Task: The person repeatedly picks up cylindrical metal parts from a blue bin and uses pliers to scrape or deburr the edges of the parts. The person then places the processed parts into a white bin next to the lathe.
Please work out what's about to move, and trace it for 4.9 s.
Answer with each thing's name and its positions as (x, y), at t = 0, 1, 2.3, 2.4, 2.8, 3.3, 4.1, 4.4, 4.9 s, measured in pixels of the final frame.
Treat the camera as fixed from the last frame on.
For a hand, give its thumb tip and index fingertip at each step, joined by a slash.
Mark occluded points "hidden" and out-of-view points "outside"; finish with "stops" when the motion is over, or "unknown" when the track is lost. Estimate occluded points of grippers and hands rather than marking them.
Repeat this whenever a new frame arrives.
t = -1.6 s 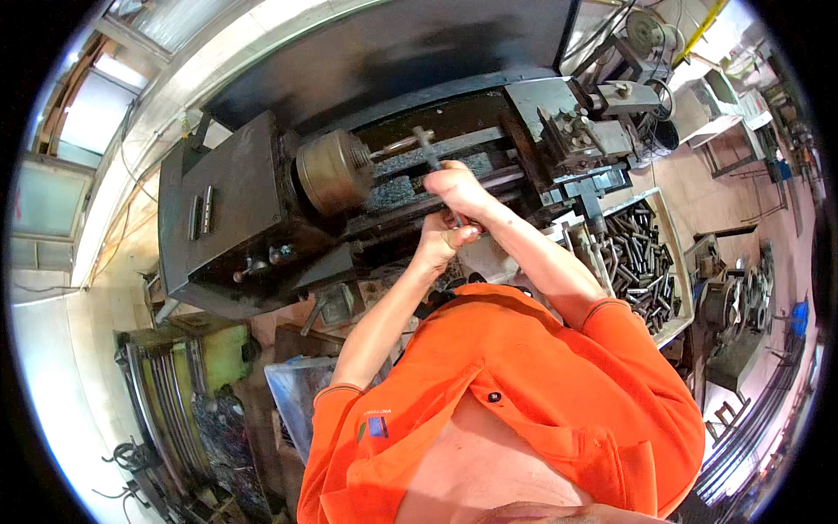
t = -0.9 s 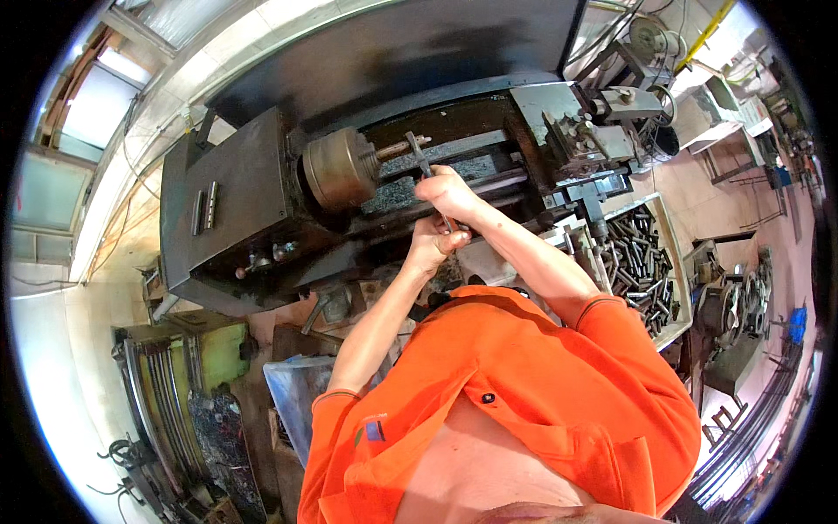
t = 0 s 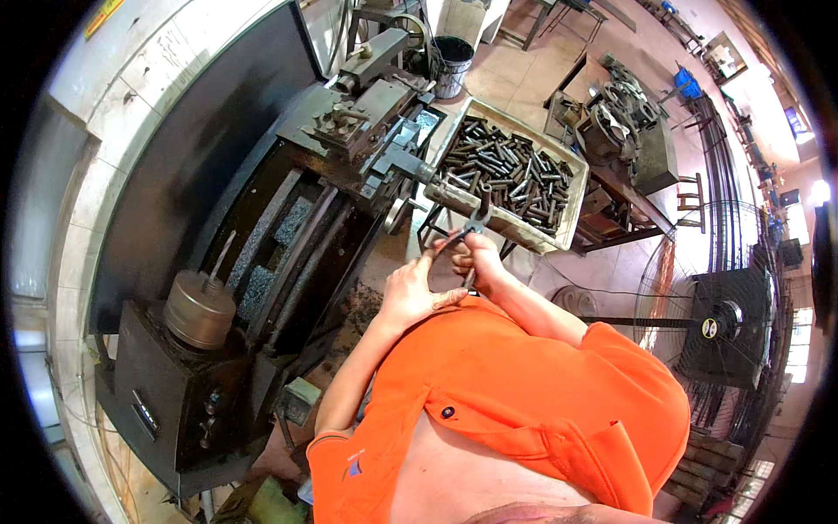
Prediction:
metal pliers: (470, 232) (431, 268) (397, 317) (387, 324) (369, 413) (373, 388) (374, 352) (360, 276) (302, 224)
cylindrical metal part: hidden hidden (408, 513) (394, 511) (338, 450) (342, 409) (348, 360) (326, 273) (270, 222)
left hand: (459, 292)/(431, 253) (398, 401)/(383, 404) (404, 514)/(407, 514) (387, 516)/(389, 509) (342, 455)/(345, 445) (344, 408)/(350, 404) (338, 360)/(347, 355) (249, 400)/(280, 332) (349, 287)/(327, 276)
right hand: (461, 239)/(451, 238) (435, 259)/(429, 279) (397, 308)/(396, 322) (389, 323)/(386, 331) (401, 412)/(393, 410) (404, 398)/(399, 387) (402, 371)/(392, 363) (375, 299)/(361, 298) (314, 247)/(307, 247)

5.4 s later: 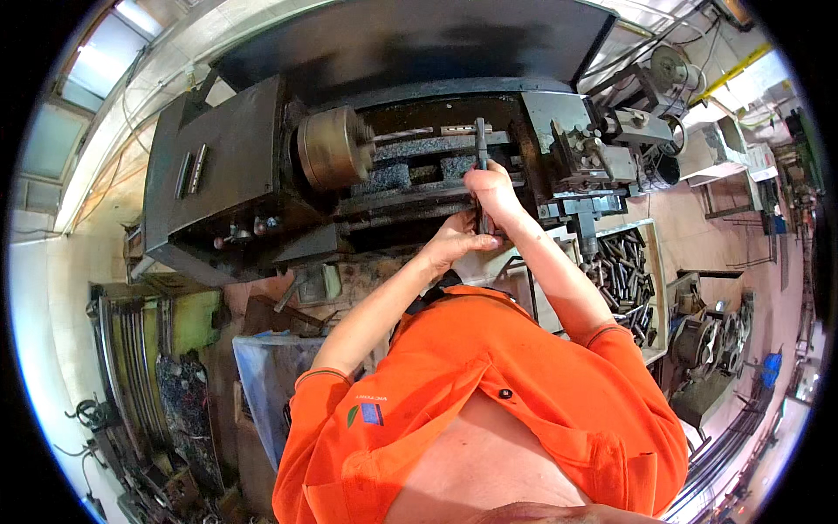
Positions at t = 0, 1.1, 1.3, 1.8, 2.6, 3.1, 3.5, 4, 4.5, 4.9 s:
metal pliers: (482, 160) (422, 161) (454, 160) (449, 158) (446, 155) (426, 156) (480, 163) (567, 322) (605, 312) (509, 311)
cylindrical metal part: (465, 130) (406, 138) (436, 133) (433, 134) (427, 130) (409, 133) (468, 134) hidden hidden hidden
left hand: (496, 243)/(494, 221) (452, 245)/(451, 229) (467, 245)/(466, 226) (464, 246)/(458, 230) (471, 237)/(462, 230) (462, 237)/(451, 231) (483, 254)/(479, 234) (517, 356)/(525, 314) (440, 318)/(423, 299) (381, 372)/(367, 360)
right hand: (469, 176)/(470, 175) (416, 183)/(422, 180) (436, 181)/(440, 181) (431, 178)/(437, 184) (431, 175)/(437, 182) (420, 178)/(426, 185) (463, 185)/(466, 183) (552, 319)/(551, 310) (618, 307)/(602, 305) (526, 305)/(505, 312)

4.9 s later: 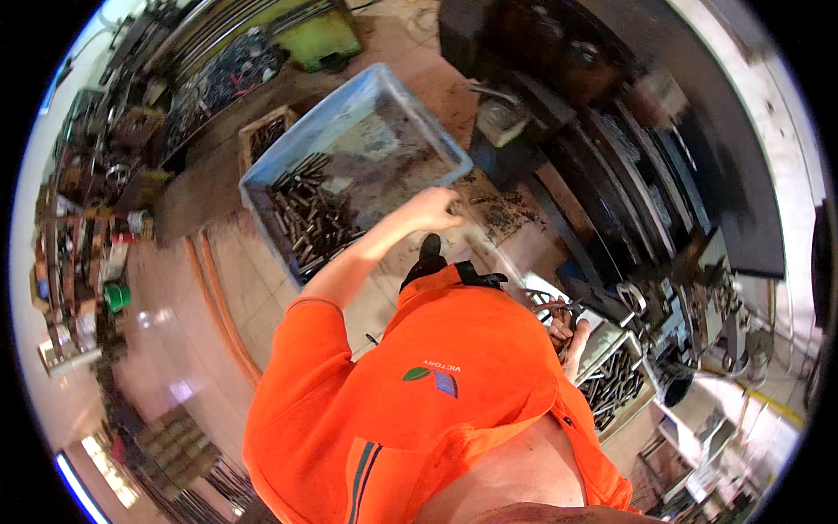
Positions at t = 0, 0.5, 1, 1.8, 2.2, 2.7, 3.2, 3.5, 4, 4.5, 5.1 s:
metal pliers: (566, 308) (534, 272) (534, 279) (499, 201) (532, 223) (563, 259) (656, 238) (679, 216) (679, 192) (674, 185) (673, 183)
cylindrical metal part: hidden hidden hidden (469, 159) (525, 194) (572, 230) (672, 219) (693, 196) (688, 172) (685, 165) (681, 162)
left hand: (456, 220)/(452, 201) (299, 180)/(291, 180) (307, 176)/(306, 176) (437, 148)/(450, 155) (502, 170)/(504, 182) (531, 232)/(530, 230) (610, 280)/(618, 267) (647, 261)/(646, 251) (652, 239)/(647, 233) (643, 231)/(638, 221) (644, 231)/(640, 222)
right hand: (579, 319)/(562, 304) (548, 273)/(528, 268) (547, 279)/(531, 277) (492, 243)/(485, 228) (512, 256)/(519, 250) (539, 270)/(542, 262) (636, 236)/(640, 230) (663, 217)/(662, 214) (662, 195)/(662, 197) (656, 185)/(655, 187) (655, 186)/(654, 187)

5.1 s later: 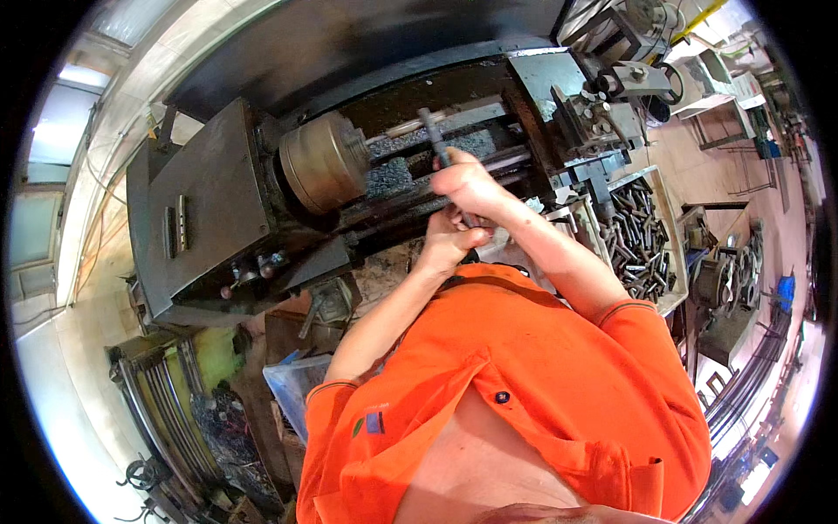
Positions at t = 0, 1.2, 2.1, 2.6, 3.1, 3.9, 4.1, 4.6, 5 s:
metal pliers: (440, 149) (427, 151) (516, 172) (613, 306) (613, 285) (473, 325) (478, 326) (483, 334) (462, 346)
cylindrical metal part: (415, 124) (399, 129) (514, 127) hidden hidden hidden hidden hidden hidden
left hand: (486, 232)/(475, 223) (479, 227)/(470, 223) (512, 259)/(502, 229) (536, 295)/(540, 267) (481, 326)/(462, 304) (344, 445)/(340, 443) (343, 437)/(345, 436) (337, 454)/(336, 455) (375, 399)/(380, 387)
right hand: (438, 180)/(439, 172) (426, 176)/(428, 174) (504, 208)/(506, 185) (607, 304)/(600, 297) (622, 282)/(601, 278) (480, 317)/(461, 325) (483, 319)/(464, 326) (488, 329)/(475, 337) (476, 363)/(454, 356)

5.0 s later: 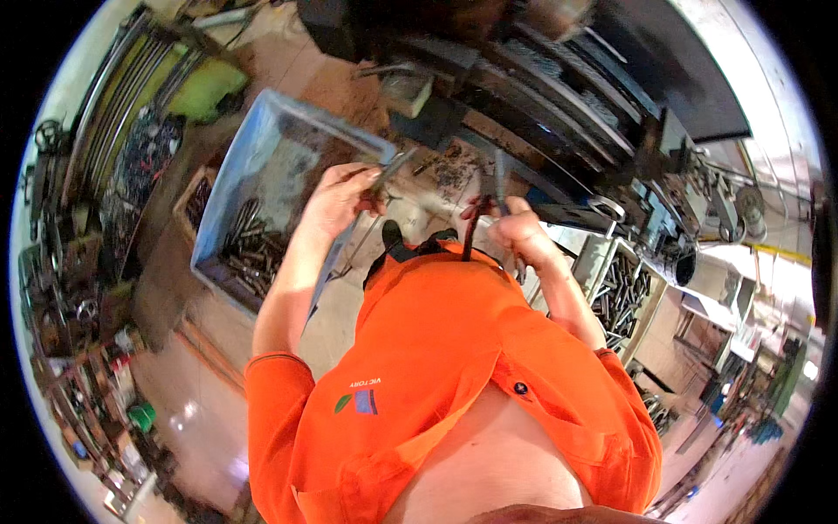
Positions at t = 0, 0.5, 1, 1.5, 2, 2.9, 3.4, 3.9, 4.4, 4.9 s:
metal pliers: (498, 200) (547, 216) (555, 206) (596, 145) (627, 113) (611, 88) (598, 79) (599, 82) (610, 84) (610, 87)
cylindrical metal part: (392, 170) (537, 181) (553, 175) (608, 118) (636, 87) (613, 63) (601, 53) (599, 56) (610, 58) (612, 62)
left hand: (371, 170)/(379, 173) (536, 187)/(531, 185) (549, 164)/(542, 162) (558, 205)/(565, 184) (609, 164)/(606, 153) (600, 146)/(591, 140) (590, 143)/(587, 133) (587, 151)/(582, 137) (597, 144)/(588, 140) (597, 147)/(589, 139)
right hand: (496, 226)/(476, 207) (543, 245)/(539, 237) (542, 231)/(544, 217) (574, 147)/(577, 146) (611, 116)/(610, 110) (593, 92)/(593, 96) (579, 85)/(583, 89) (582, 89)/(580, 96) (593, 85)/(589, 90) (591, 88)/(588, 92)

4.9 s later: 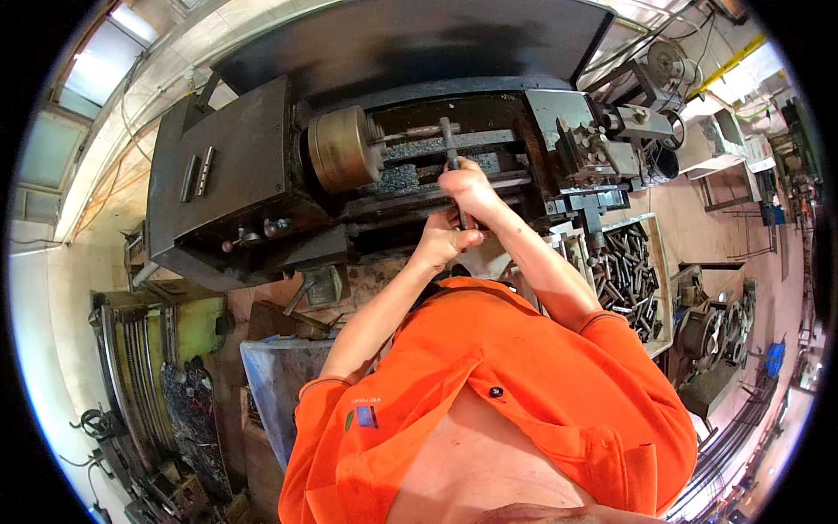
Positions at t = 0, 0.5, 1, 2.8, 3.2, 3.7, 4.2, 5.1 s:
metal pliers: (452, 157) (491, 168) (568, 323) (447, 340) (430, 340) (408, 374) (428, 361) (488, 191)
cylindrical metal part: (433, 131) (483, 130) hidden hidden hidden hidden hidden hidden
cylindrical metal part: hidden hidden hidden hidden (308, 436) (363, 372) (397, 353) (473, 158)
left hand: (481, 234)/(472, 224) (499, 251)/(490, 233) (513, 343)/(526, 307) (331, 444)/(324, 447) (306, 448)/(308, 441) (359, 387)/(358, 376) (392, 369)/(393, 358) (507, 271)/(498, 245)
right hand: (438, 178)/(440, 179) (477, 185)/(477, 180) (562, 319)/(557, 313) (452, 330)/(436, 341) (435, 345)/(423, 348) (428, 397)/(422, 386) (435, 389)/(443, 382) (478, 213)/(473, 201)

